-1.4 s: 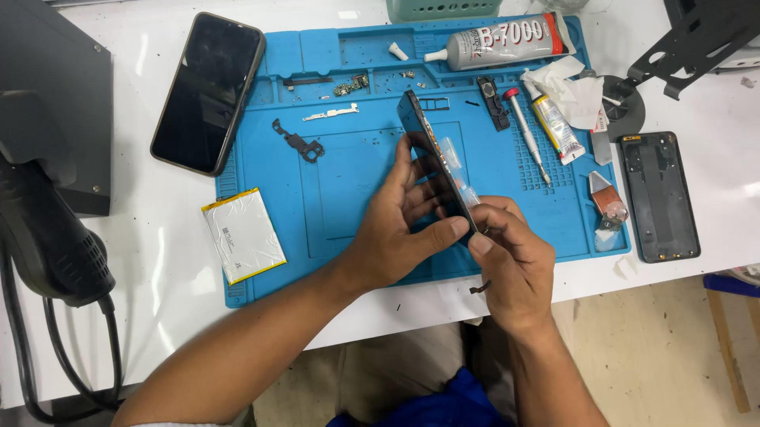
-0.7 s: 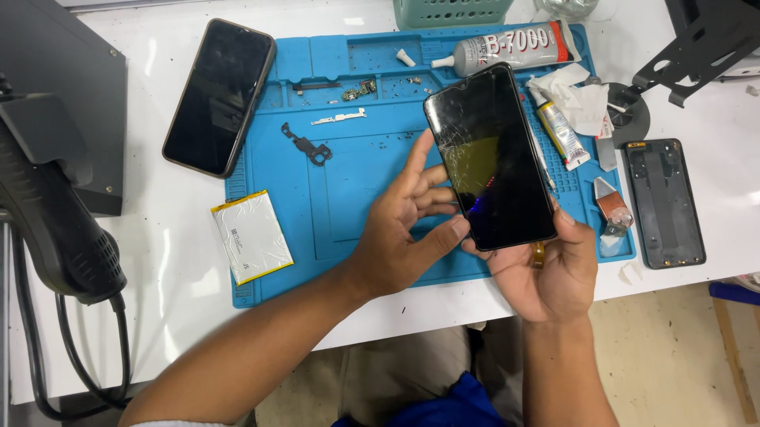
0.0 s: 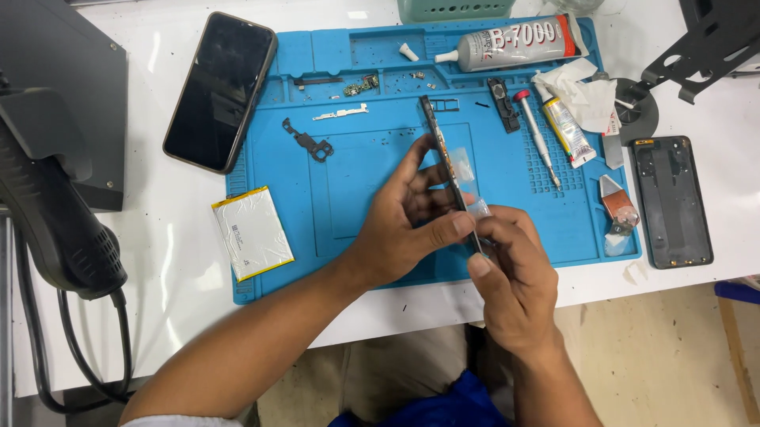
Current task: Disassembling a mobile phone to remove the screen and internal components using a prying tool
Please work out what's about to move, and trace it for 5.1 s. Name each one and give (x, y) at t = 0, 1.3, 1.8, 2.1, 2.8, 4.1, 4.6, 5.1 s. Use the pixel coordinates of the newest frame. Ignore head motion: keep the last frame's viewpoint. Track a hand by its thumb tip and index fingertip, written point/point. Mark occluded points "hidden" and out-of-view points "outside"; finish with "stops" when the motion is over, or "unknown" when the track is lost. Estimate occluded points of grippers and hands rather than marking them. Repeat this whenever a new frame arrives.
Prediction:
cracked black phone: (452, 178) (473, 224) (475, 230) (472, 230) (467, 228) (462, 213) (454, 182) (420, 222)
left hand: (466, 223)/(442, 136) (474, 273)/(480, 163) (479, 288)/(486, 168) (476, 284)/(488, 172) (471, 269)/(493, 208) (455, 252)/(493, 180) (466, 227)/(433, 126) (383, 145)/(452, 148)
right hand: (480, 258)/(474, 227) (503, 230)/(500, 199) (495, 220)/(505, 198) (485, 218)/(500, 211) (491, 252)/(476, 207) (487, 247)/(501, 223) (439, 273)/(465, 235) (447, 273)/(441, 250)

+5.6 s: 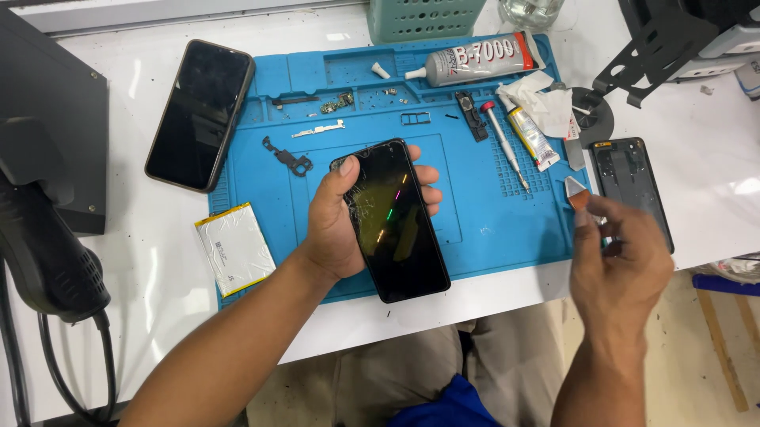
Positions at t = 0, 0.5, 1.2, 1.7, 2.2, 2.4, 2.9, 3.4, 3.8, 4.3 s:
cracked black phone: (394, 221) (390, 205) (396, 214) (396, 212) (396, 213) (397, 211) (400, 213) stops
orange and metal prying tool: (577, 195) (582, 196) (585, 184) (582, 184) (603, 188) (555, 183) (438, 160) (432, 163) hidden hidden
left hand: (355, 160)/(417, 155) (362, 180)/(423, 153) (347, 182)/(442, 172) (352, 182)/(440, 170) (356, 200)/(365, 220) (353, 181)/(439, 170) (366, 207)/(389, 200) (364, 201)/(381, 218) (364, 192)/(362, 221) (364, 193)/(363, 223)
right hand: (587, 215)/(588, 200) (580, 208)/(596, 188) (596, 189)/(597, 181) (594, 193)/(601, 190) (621, 184)/(649, 183) (563, 192)/(568, 181) (460, 166)/(445, 154) (448, 170)/(432, 161) (453, 168)/(429, 170) (462, 175)/(430, 160)

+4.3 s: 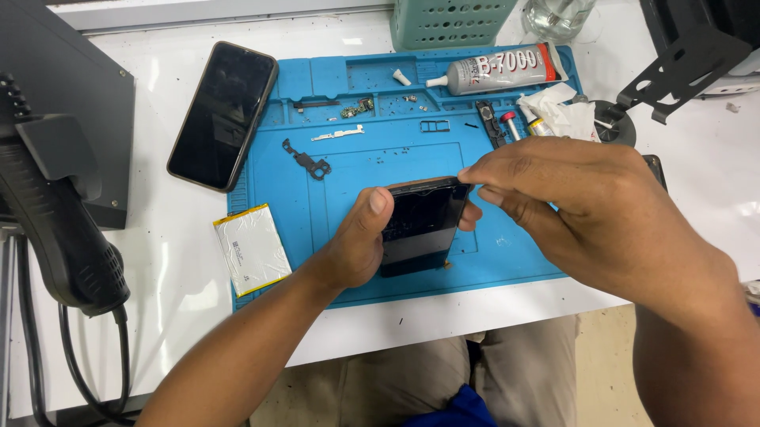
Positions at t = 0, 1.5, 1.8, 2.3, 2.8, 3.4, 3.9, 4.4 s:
cracked black phone: (422, 225) (425, 240) (422, 238) (411, 235) (409, 236) (421, 232) (430, 227) (444, 234)
left hand: (385, 201)/(381, 230) (443, 242)/(472, 221) (443, 231)/(470, 229) (440, 228)/(441, 237) (441, 228)/(438, 238) (447, 234)/(465, 216) (450, 227)/(441, 159) (497, 259)/(450, 213)
right hand: (493, 190)/(462, 174) (522, 200)/(474, 210) (526, 197)/(469, 197) (479, 195)/(470, 196) (475, 199)/(462, 195) (496, 195)/(458, 193) (491, 205)/(466, 182) (498, 206)/(476, 210)

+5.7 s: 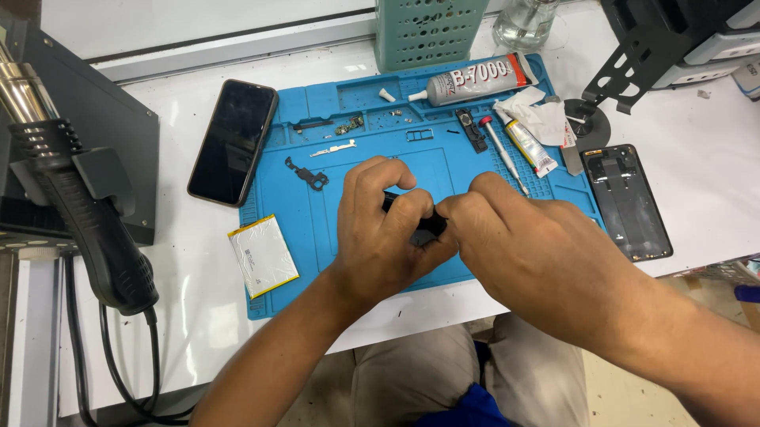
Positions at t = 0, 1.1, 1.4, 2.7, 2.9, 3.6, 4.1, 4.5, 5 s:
orange and metal prying tool: hidden (466, 221) (472, 219) (474, 210) (472, 212) (477, 219) (475, 222) (474, 233) (478, 230)
left hand: (458, 213)/(423, 209) (459, 224)/(422, 220) (461, 225)/(421, 223) (461, 226)/(421, 216) (459, 224)/(419, 214) (448, 219)/(418, 217) (457, 223)/(422, 218) (455, 230)/(415, 218) (449, 222)/(414, 220)
right hand: (491, 222)/(472, 229) (467, 232)/(462, 231) (464, 230)/(457, 229) (467, 223)/(459, 222) (466, 224)/(460, 223) (460, 232)/(457, 229) (465, 233)/(463, 232) (459, 243)/(457, 238) (457, 239)/(454, 243)

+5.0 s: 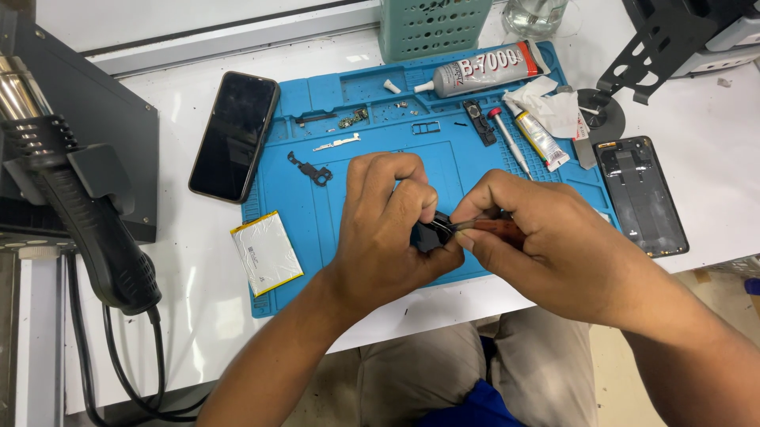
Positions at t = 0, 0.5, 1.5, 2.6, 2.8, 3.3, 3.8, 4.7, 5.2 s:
orange and metal prying tool: (489, 227) (490, 222) (494, 213) (493, 222) (491, 231) (483, 241) (482, 249) (575, 174) (549, 167)
left hand: (459, 219)/(422, 217) (451, 219)/(423, 217) (467, 221)/(428, 206) (433, 237)/(437, 206) (433, 237)/(436, 204) (429, 233)/(434, 205) (456, 234)/(432, 206) (471, 239)/(430, 215) (465, 240)/(431, 217)
right hand: (467, 236)/(464, 240) (466, 235)/(465, 228) (471, 224)/(469, 218) (473, 229)/(472, 201) (476, 238)/(473, 201) (468, 248)/(472, 203) (466, 254)/(468, 207) (560, 173)/(556, 161) (584, 147)/(582, 134)

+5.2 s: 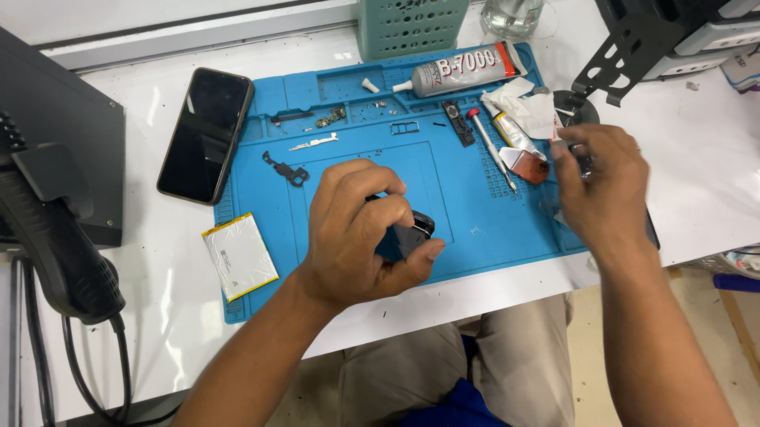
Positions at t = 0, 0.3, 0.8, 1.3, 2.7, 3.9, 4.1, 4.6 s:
cracked black phone: (406, 235) (407, 234) (394, 244) (402, 244) (403, 251) (402, 244) (404, 241) (396, 230)
thin clear plastic pick: (558, 215) (555, 214) (561, 226) (561, 229) (511, 256) (429, 237) (431, 249) (426, 236)
left hand: (438, 244)/(405, 220) (433, 244)/(407, 218) (409, 243)/(397, 224) (411, 245)/(402, 222) (394, 226)/(402, 208) (396, 230)/(402, 212) (402, 232)/(403, 212) (430, 209)/(401, 196)
right hand: (560, 149)/(559, 136) (565, 218)/(572, 201) (560, 224)/(573, 212) (564, 233)/(565, 234) (515, 237)/(519, 229) (457, 206)/(447, 203) (454, 210)/(443, 210) (432, 202)/(432, 210)

